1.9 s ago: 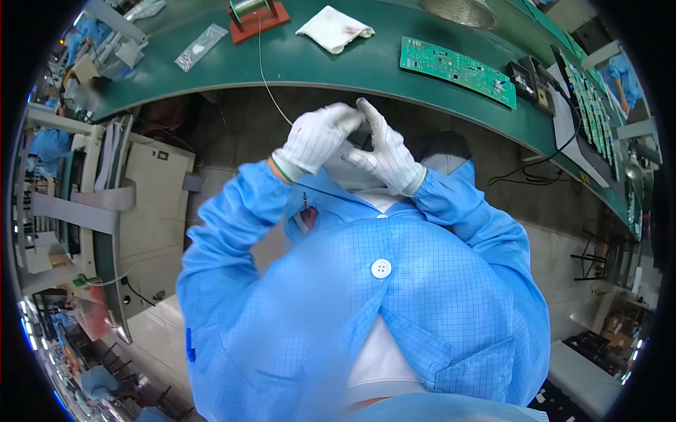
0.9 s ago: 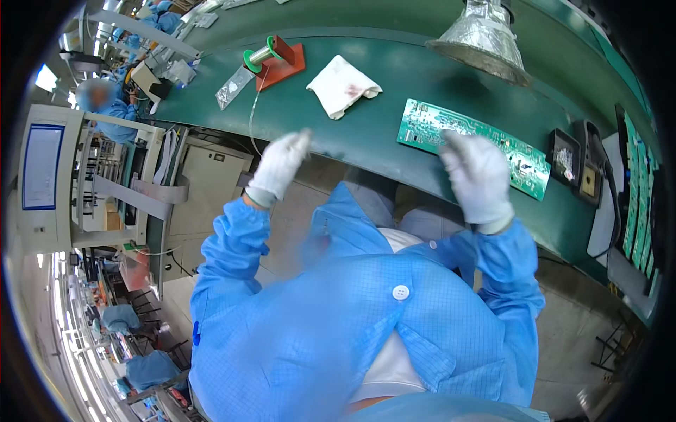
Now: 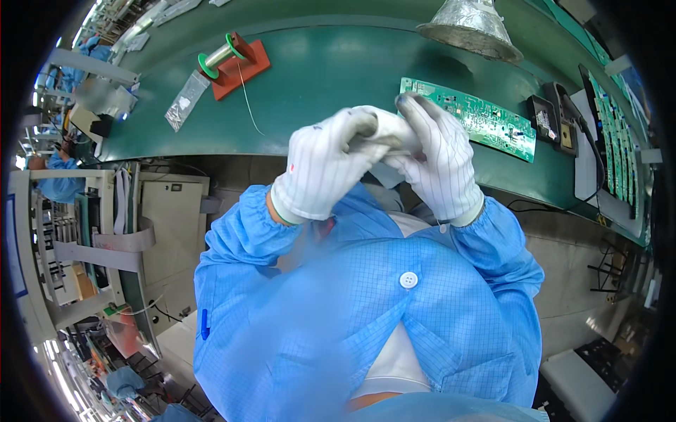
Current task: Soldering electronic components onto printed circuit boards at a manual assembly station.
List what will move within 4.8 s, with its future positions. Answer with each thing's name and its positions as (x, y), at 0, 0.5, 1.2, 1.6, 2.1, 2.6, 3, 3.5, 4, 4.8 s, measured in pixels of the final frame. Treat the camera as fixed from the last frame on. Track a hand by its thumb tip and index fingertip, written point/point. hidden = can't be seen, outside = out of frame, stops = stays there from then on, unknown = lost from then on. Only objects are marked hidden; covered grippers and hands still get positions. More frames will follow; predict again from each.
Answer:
long green and cream circuit board: (472, 117) (472, 117) (463, 118) (464, 134) (469, 135) (476, 128) (484, 115) stops
folded white cloth: (387, 129) (403, 159) (331, 34) (389, 77) (431, 109) (440, 108) (442, 96) (443, 94) (441, 93) (445, 99)
black-handled soldering iron: (571, 108) (571, 108) (571, 108) (571, 108) (571, 108) (571, 108) (571, 108) (577, 117) (540, 142) (478, 131)
thin silver solder wire: (257, 127) (272, 125) (247, 97) (262, 113) (283, 99) (290, 90) (286, 85) (288, 83) (288, 84) (292, 80)
left hand: (386, 145)/(368, 125) (405, 178)/(396, 156) (331, 52)/(321, 40) (383, 102)/(382, 86) (395, 122)/(405, 107) (415, 132)/(419, 103) (421, 117)/(428, 90) stops
right hand: (387, 156)/(404, 101) (409, 179)/(413, 150) (464, 112)/(475, 105) (469, 143)/(475, 126) (473, 145)/(481, 130) (480, 137)/(487, 121) (561, 141)/(564, 133) (590, 143)/(592, 139) (549, 155)/(557, 148) (482, 156)/(495, 148)

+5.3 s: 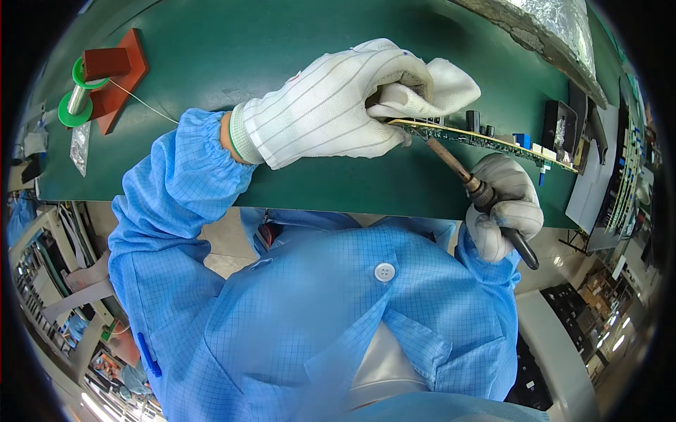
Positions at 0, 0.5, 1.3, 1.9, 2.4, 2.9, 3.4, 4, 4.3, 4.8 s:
thin silver solder wire: (165, 116) (166, 113) (167, 111) (168, 110) (169, 109) (170, 108) (169, 108) (170, 110) (173, 112) (175, 107)
right hand: (474, 223)/(496, 211) (470, 224)/(493, 211) (472, 227)/(495, 216) (474, 229)/(497, 216) (473, 234)/(498, 216) (471, 230)/(497, 215) (476, 238)/(502, 220) (473, 233)/(496, 216) (470, 235)/(495, 216) (475, 240)/(499, 217)

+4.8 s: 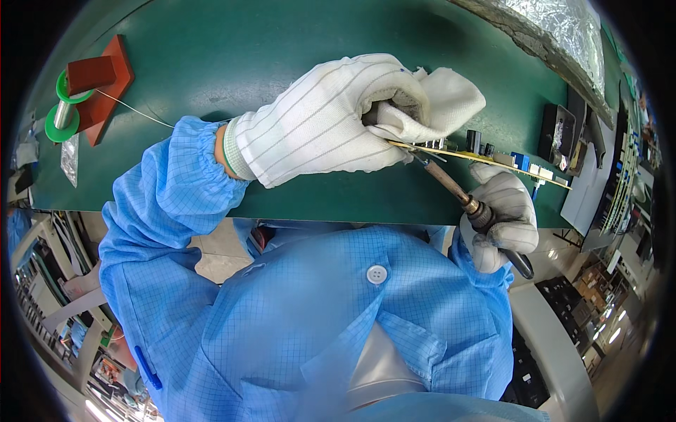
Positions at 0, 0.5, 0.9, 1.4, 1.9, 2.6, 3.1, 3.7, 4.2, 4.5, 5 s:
long green and cream circuit board: (487, 159) (489, 159) (485, 160) (478, 178) (472, 181) (471, 183) (473, 187) (468, 179) (471, 187) (472, 188) (507, 217)
folded white cloth: (441, 104) (442, 105) (437, 102) (443, 120) (441, 120) (444, 132) (444, 135) (447, 126) (445, 134) (438, 136) (492, 197)
black-handled soldering iron: (480, 215) (479, 214) (495, 223) (552, 172) (549, 175) (548, 178) (547, 178) (547, 178) (548, 179) (548, 180) (575, 196)
thin silver solder wire: (159, 121) (159, 121) (157, 129) (160, 133) (160, 135) (159, 130) (154, 132) (153, 137) (155, 137) (146, 135) (133, 169)
left hand: (397, 150)/(410, 110) (399, 153)/(414, 109) (393, 150)/(405, 108) (395, 160)/(404, 136) (394, 166)/(401, 145) (394, 172)/(408, 142) (377, 171)/(409, 141) (397, 130)/(406, 106) (402, 144)/(413, 116) (362, 167)/(414, 133) (409, 180)/(478, 175)
right hand: (471, 253)/(496, 229) (468, 244)/(494, 229) (490, 257)/(509, 240) (534, 179)/(554, 182) (529, 174)/(551, 182) (530, 179)/(549, 183) (528, 182)/(548, 186) (528, 182)/(547, 186) (530, 185)/(548, 188) (529, 188)/(549, 190) (563, 203)/(572, 211)

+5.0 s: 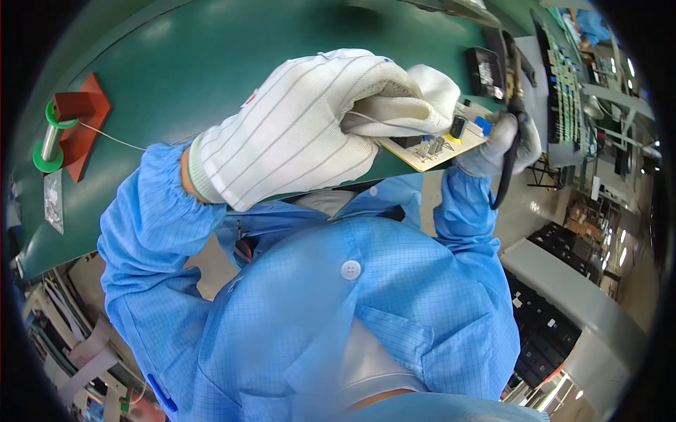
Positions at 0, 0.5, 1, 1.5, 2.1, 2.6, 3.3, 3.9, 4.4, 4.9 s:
long green and cream circuit board: (456, 135) (476, 147) (484, 155) (404, 118) (394, 113) (394, 107) (408, 95) stops
folded white cloth: (426, 102) (457, 124) (474, 142) (361, 94) (356, 91) (355, 89) (352, 79) (357, 78) stops
black-handled soldering iron: (515, 108) (523, 109) (524, 110) (475, 88) (466, 73) (466, 66) (464, 141) (421, 141) stops
thin silver solder wire: (135, 147) (172, 145) (168, 139) (125, 177) (124, 167) (127, 164) (121, 152) (129, 144) (133, 144) (136, 144)
left hand: (359, 116)/(407, 88) (409, 133)/(443, 112) (419, 142)/(465, 127) (330, 96)/(330, 72) (300, 113)/(324, 95) (323, 131)/(325, 86) (328, 102)/(335, 69) stops
right hand: (508, 119)/(518, 121) (499, 106)/(516, 114) (506, 110)/(522, 117) (463, 97)/(476, 94) (452, 81)/(465, 76) (456, 76)/(468, 70) (462, 162)/(476, 149) (429, 180)/(437, 153) stops

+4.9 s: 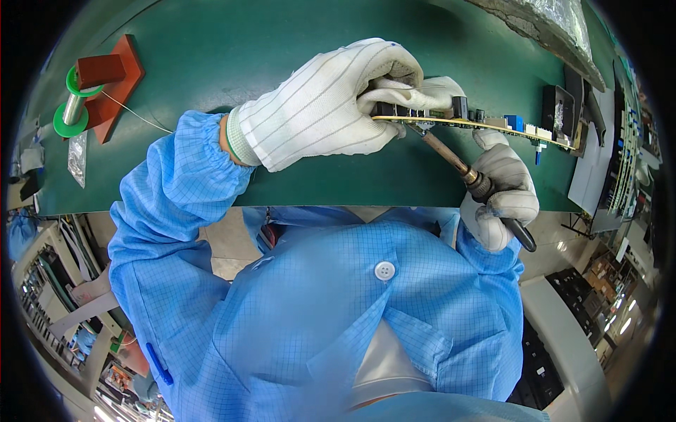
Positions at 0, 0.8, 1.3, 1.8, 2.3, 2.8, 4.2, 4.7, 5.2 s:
left hand: (389, 117)/(408, 78) (391, 118)/(408, 79) (395, 117)/(411, 82) (391, 115)/(407, 83) (396, 116)/(413, 86) (403, 121)/(419, 87) (401, 116)/(413, 86) stops

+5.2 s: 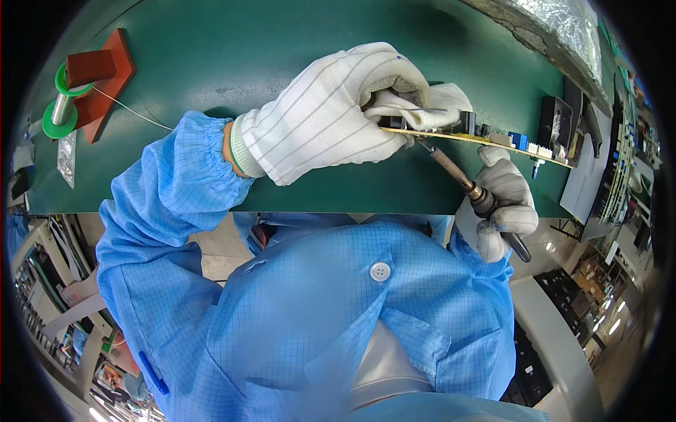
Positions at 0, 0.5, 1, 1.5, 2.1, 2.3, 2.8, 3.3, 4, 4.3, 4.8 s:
long green and cream circuit board: (483, 140) (477, 149) (474, 159) (473, 162) (467, 163) (460, 157) (460, 153) (463, 156) (494, 178) (501, 188) (502, 185)
folded white cloth: (433, 107) (433, 115) (436, 124) (438, 125) (439, 123) (435, 119) (437, 116) (422, 106) (486, 167) (525, 224) (527, 235)
black-handled soldering iron: (482, 200) (559, 160) (553, 145) (566, 162) (561, 155) (561, 155) (561, 151) (561, 153) (572, 183) (574, 192) (573, 188)
thin silver solder wire: (158, 124) (156, 129) (159, 130) (161, 128) (142, 139) (144, 141) (150, 138) (147, 153) (183, 195) (208, 228) (212, 240)
left hand: (402, 127)/(414, 97) (396, 140)/(410, 110) (396, 136)/(415, 125) (402, 151)/(410, 125) (366, 162)/(402, 120) (390, 108)/(393, 103) (393, 105)/(402, 98) (384, 87)/(389, 65) (465, 165)/(474, 138) (503, 226)/(525, 209) (511, 231)/(530, 217)
right hand: (474, 244)/(496, 218) (547, 173)/(567, 177) (534, 148)/(552, 149) (549, 168)/(565, 169) (544, 161)/(555, 160) (542, 158)/(553, 158) (542, 155)/(555, 156) (542, 162)/(549, 159) (559, 186)/(566, 184) (557, 193)/(568, 196) (558, 193)/(569, 196)

